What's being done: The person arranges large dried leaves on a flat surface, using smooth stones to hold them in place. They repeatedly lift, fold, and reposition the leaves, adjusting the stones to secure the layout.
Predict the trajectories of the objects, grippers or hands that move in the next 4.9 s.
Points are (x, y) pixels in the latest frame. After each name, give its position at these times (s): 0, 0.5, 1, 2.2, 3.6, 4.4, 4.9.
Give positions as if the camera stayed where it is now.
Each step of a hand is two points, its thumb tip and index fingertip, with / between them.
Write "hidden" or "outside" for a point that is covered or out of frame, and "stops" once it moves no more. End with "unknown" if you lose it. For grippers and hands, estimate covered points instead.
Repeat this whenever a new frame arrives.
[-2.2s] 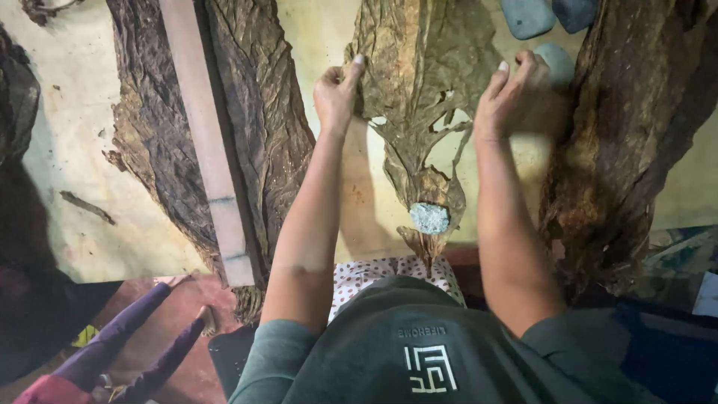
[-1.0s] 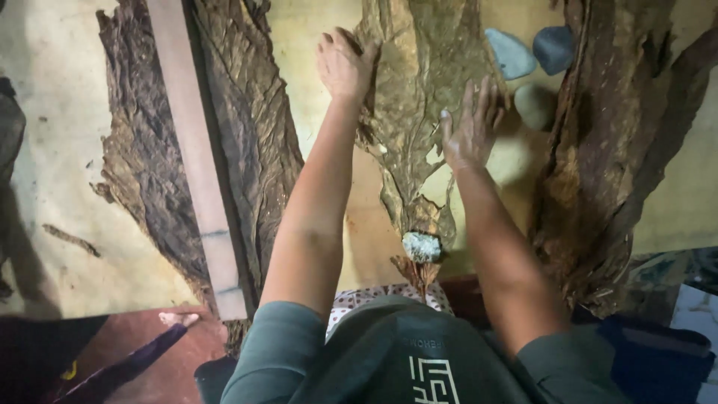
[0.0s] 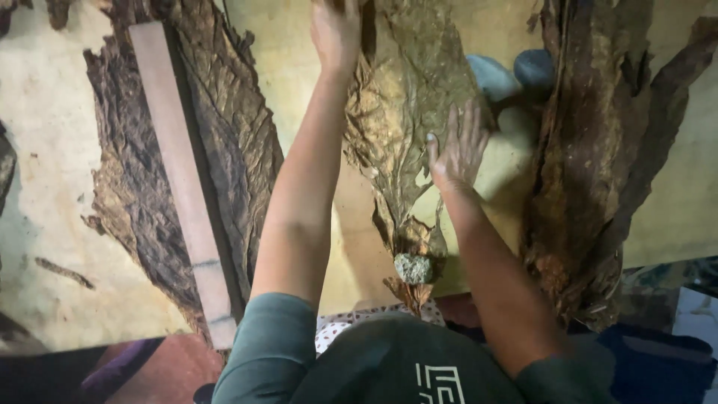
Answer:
large olive-brown dried leaf with holes: (406, 107) (412, 105) (406, 101) (389, 126) (380, 106) (383, 112) (389, 125)
right hand: (431, 134)/(456, 105) (431, 139)/(455, 108) (430, 140)/(455, 110) (431, 136)/(455, 108) (390, 126)/(404, 89) (414, 125)/(430, 86) (489, 103)/(492, 78)

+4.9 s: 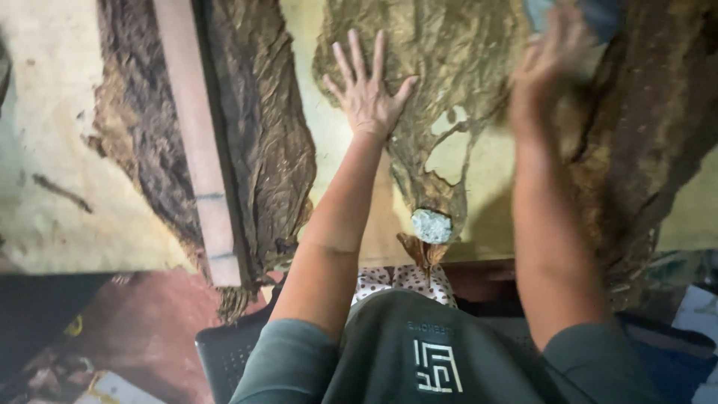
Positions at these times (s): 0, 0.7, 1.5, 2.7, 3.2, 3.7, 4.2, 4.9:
large olive-brown dried leaf with holes: (421, 62) (421, 62) (419, 66) (437, 66) (437, 66) (437, 66) (437, 66) (421, 97)
light blue-gray wedge-shaped stone: (540, 13) (465, 32) (330, 71) (342, 75) stops
pale green oval stone: (565, 82) (565, 82) (565, 82) hidden (554, 81) (503, 50) (516, 56) (516, 56)
left hand: (416, 76)/(378, 33) (374, 64)/(335, 33) (304, 81)/(309, 71) (515, 121)/(524, 81) (518, 128)/(526, 85) (529, 129)/(535, 93) (444, 137)/(444, 109) (403, 171)/(388, 166)
right hand: (541, 40)/(551, 8) (462, 34)/outside (342, 82)/(334, 55) (567, 38)/(572, 26) (558, 101)/(571, 60) (517, 73)/(513, 26) (542, 106)/(541, 85) (445, 169)/(444, 145)

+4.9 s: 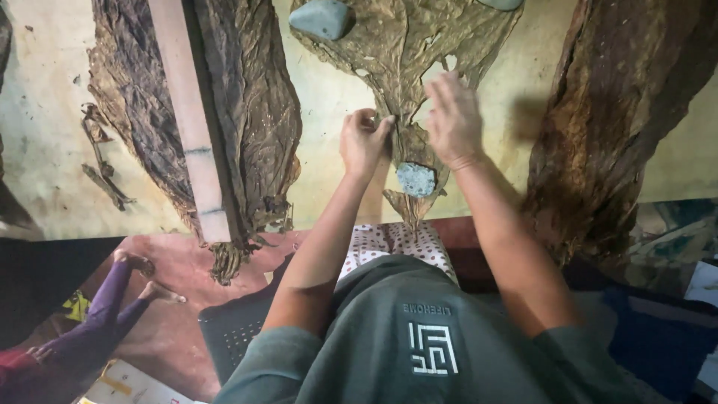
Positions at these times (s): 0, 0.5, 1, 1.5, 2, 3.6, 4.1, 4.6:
large olive-brown dried leaf with holes: (404, 39) (404, 51) (404, 47) (403, 25) (401, 17) hidden hidden outside
left hand: (390, 118)/(375, 116) (359, 137)/(347, 135) (348, 142)/(340, 143) (335, 149)/(333, 150) (305, 55)/(299, 52) unknown
right hand: (429, 107)/(426, 81) (405, 126)/(396, 100) (407, 124)/(396, 98) (356, 98)/(367, 53) (361, 100)/(370, 57) (357, 100)/(369, 59) (357, 91)/(369, 52) (358, 92)/(370, 53)

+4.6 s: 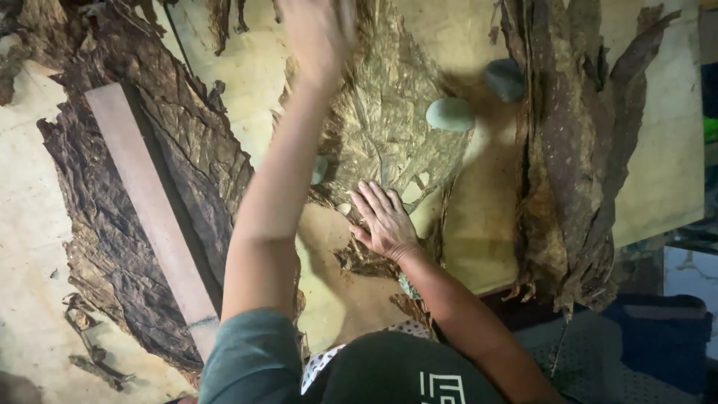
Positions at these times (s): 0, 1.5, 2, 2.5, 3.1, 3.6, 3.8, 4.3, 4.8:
large olive-brown dried leaf with holes: (379, 112) (364, 126) (365, 127) (362, 119) (367, 124) (360, 129) (363, 125) (383, 178) (383, 178)
left hand: (345, 10)/outside (277, 63)/(273, 75) (283, 67)/(271, 73) (281, 67)/(265, 70) (276, 68)/(268, 73) (276, 68)/(269, 73) (277, 68)/(270, 72) (364, 211)/(352, 196) (426, 317)/(405, 292)
right hand: (350, 226)/(352, 191) (361, 52)/(377, 12) (334, 28)/outside (381, 25)/outside (479, 93)/(484, 53) unknown

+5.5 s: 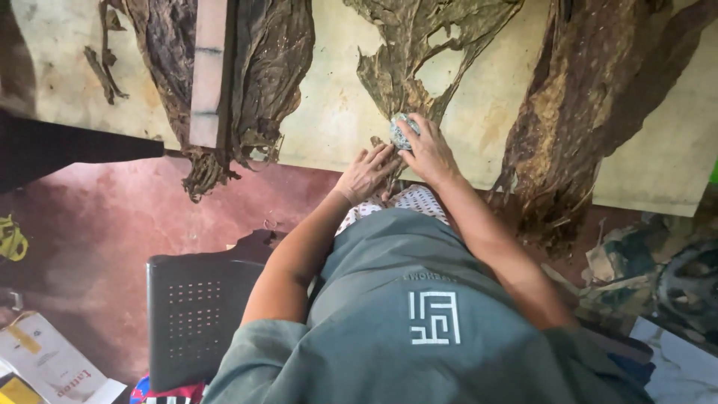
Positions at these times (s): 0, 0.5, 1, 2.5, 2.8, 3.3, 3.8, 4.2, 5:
large reddish-brown dried leaf: hidden hidden hidden (594, 80) (594, 80) (598, 85) (640, 77) (504, 37) outside
left hand: (392, 187)/(399, 162) (389, 180)/(400, 165) (418, 151)/(419, 109) (411, 157)/(416, 113) (414, 154)/(415, 112) (409, 157)/(412, 114) (412, 144)/(419, 105) (434, 43)/(447, 57) outside/(443, 11)
right hand: (400, 153)/(397, 120) (400, 153)/(401, 120) outside (524, 130)/(550, 107) (542, 119)/(580, 95) (575, 112)/(585, 105) (662, 90)/(664, 80) (540, 76)/(550, 57) (450, 40)/(452, 29)

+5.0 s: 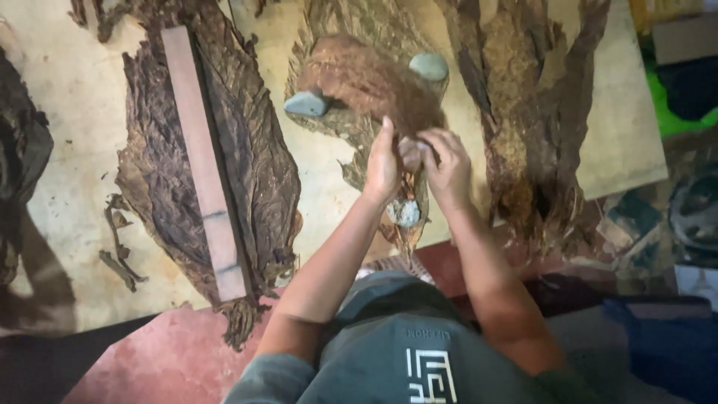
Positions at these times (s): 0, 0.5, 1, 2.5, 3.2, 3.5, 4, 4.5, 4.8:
large reddish-brown dried leaf: (376, 90) (369, 110) (366, 102) (351, 108) (387, 84) (378, 77) (440, 77) (453, 75) (468, 85)
left hand: (384, 122)/(401, 122) (412, 143)/(398, 135) (403, 125)/(385, 122) (408, 90)/(395, 105) (421, 116)/(385, 95) (411, 112)/(396, 96) (425, 105)/(410, 100) (391, 102)/(394, 110) (384, 117)/(389, 126)
right hand: (419, 144)/(417, 136) (420, 143)/(412, 141) (426, 122)/(421, 120) (411, 121)/(414, 119) (424, 99)/(420, 96) (409, 132)/(430, 92) (496, 78)/(493, 74) (554, 21)/(546, 16) outside/(576, 0)

